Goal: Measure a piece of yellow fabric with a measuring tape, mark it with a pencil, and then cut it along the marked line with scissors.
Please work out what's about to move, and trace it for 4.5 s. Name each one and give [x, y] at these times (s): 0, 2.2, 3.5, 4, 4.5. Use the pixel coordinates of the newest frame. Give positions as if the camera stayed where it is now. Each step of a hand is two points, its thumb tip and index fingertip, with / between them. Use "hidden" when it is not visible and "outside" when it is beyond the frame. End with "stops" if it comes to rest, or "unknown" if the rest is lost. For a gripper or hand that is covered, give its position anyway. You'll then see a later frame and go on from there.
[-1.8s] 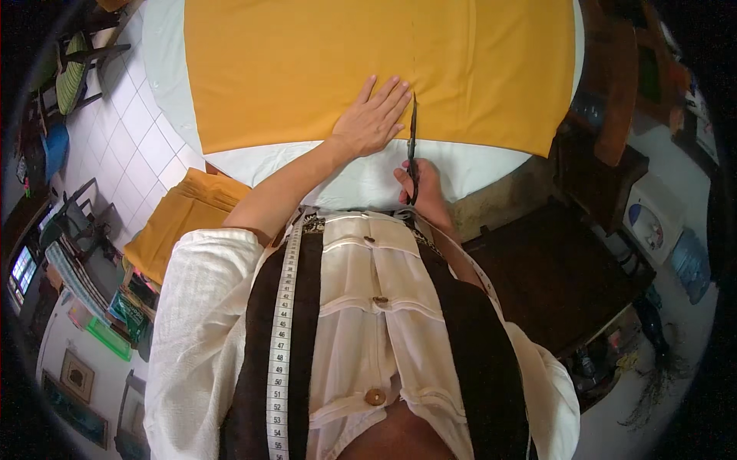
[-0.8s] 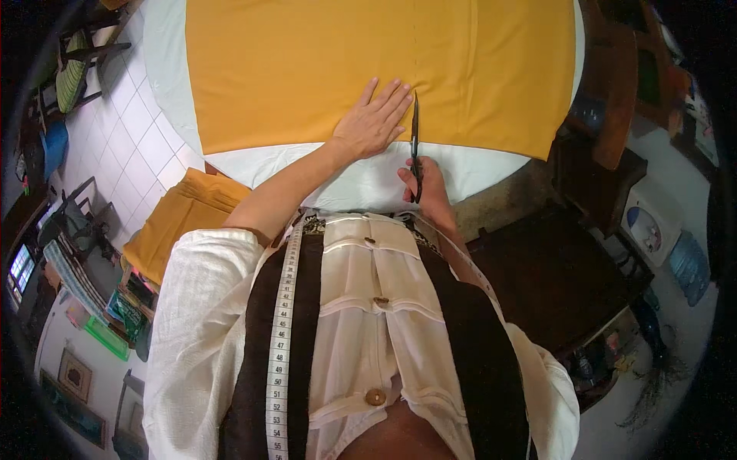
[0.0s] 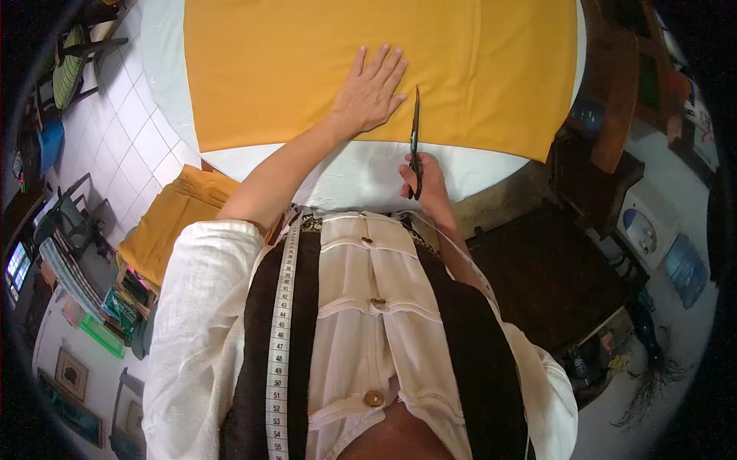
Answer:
black-handled scissors: [415, 140] [416, 137] [418, 134] [419, 128] [420, 126]
right hand: [400, 167]/[406, 161] [398, 162]/[407, 159] [400, 160]/[409, 157] [401, 155]/[415, 147] [401, 156]/[414, 149]

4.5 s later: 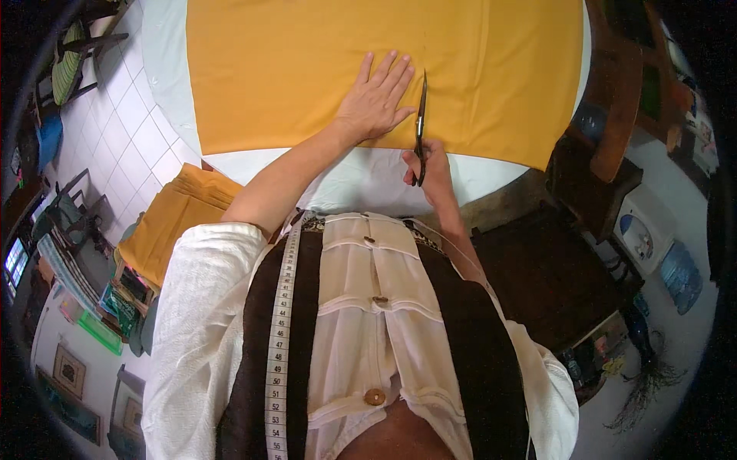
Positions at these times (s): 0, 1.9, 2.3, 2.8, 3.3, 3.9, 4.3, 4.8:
black-handled scissors: [420, 125] [423, 120] [421, 125] [420, 124] [421, 119] [422, 113] stops
right hand: [402, 155]/[414, 148] [406, 149]/[417, 143] [404, 150]/[415, 147] [401, 150]/[415, 146] [404, 146]/[414, 142] [404, 139]/[415, 137] stops

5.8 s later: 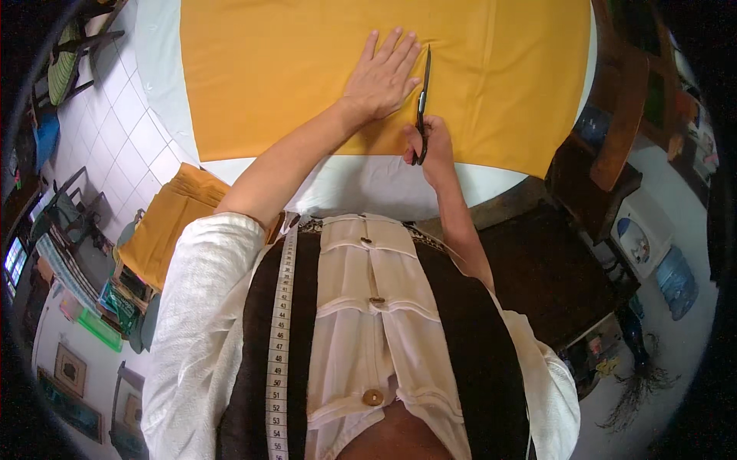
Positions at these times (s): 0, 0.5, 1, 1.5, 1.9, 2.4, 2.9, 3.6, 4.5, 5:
left hand: [419, 78]/[417, 42] [423, 58]/[423, 25] unknown

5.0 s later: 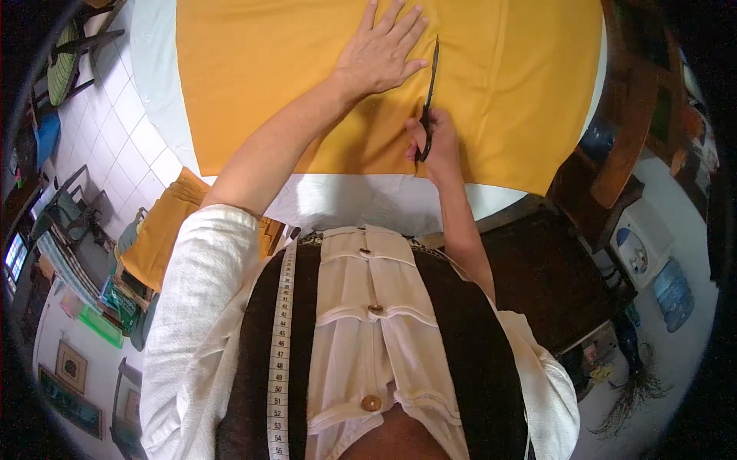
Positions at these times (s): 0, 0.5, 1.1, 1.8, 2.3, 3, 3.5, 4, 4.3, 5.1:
black-handled scissors: [430, 97] [431, 98] [433, 90] [432, 94] [431, 85] [431, 84] [432, 80] [435, 75] [435, 78] [434, 70]
right hand: [406, 121]/[418, 118] [407, 122]/[420, 119] [409, 111]/[423, 111] [409, 121]/[423, 116] [410, 108]/[423, 106] [410, 106]/[421, 108] [411, 103]/[423, 104] [411, 99]/[426, 100] [415, 97]/[425, 102] [413, 89]/[427, 93]

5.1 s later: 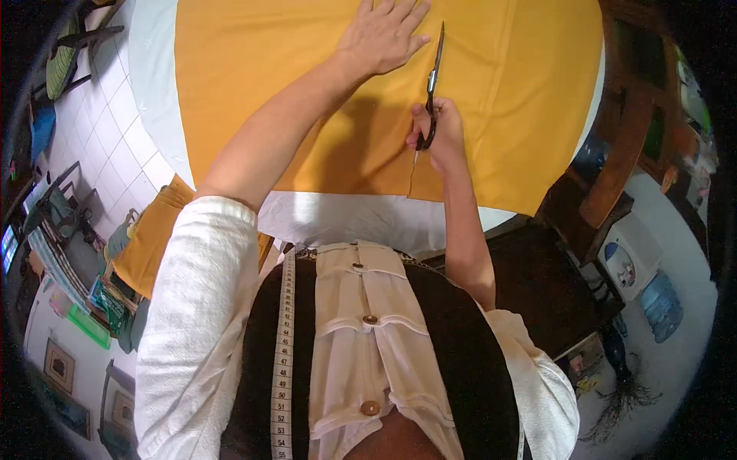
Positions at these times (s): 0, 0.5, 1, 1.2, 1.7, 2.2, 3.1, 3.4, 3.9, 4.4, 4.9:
black-handled scissors: [432, 85] [432, 88] [433, 84] [435, 77] [435, 75] [434, 73] [449, 70] [449, 73] [447, 72] [448, 67] [446, 64]
left hand: [430, 39]/[428, 0] [430, 43]/[427, 4] [429, 45]/[429, 5] [428, 45]/[427, 6] [428, 46]/[431, 7] [427, 49]/[428, 11] [442, 50]/[447, 17] [441, 53]/[446, 18] [439, 54]/[446, 20] [440, 48]/[444, 14] [441, 28]/outside
right hand: [410, 103]/[424, 107] [408, 106]/[422, 108] [412, 99]/[422, 105] [410, 94]/[426, 99] [414, 90]/[425, 98] [411, 91]/[426, 98] [434, 87]/[442, 92] [433, 90]/[439, 97] [427, 89]/[440, 94] [431, 81]/[440, 89] [431, 82]/[442, 87]

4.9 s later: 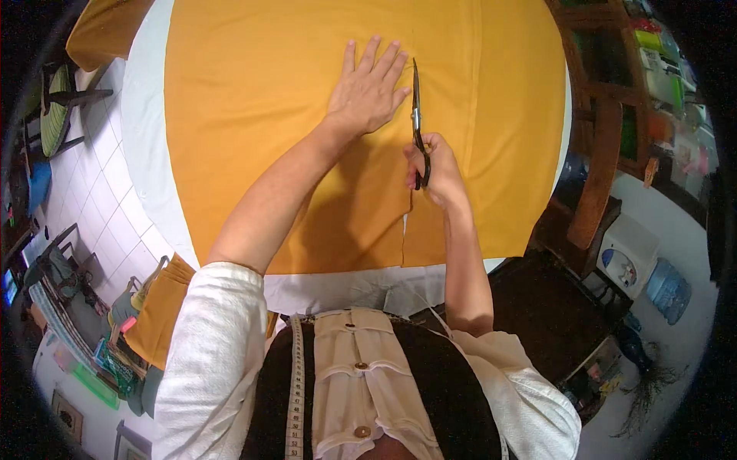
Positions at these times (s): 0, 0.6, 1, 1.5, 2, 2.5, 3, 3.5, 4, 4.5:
black-handled scissors: [416, 123] [415, 120] [416, 116] [417, 113] [416, 112] [416, 110] [416, 107] [416, 104] [415, 99] [417, 97]
right hand: [403, 145]/[415, 147] [402, 145]/[413, 145] [406, 135]/[411, 141] [403, 128]/[412, 137] [399, 129]/[414, 135] unknown

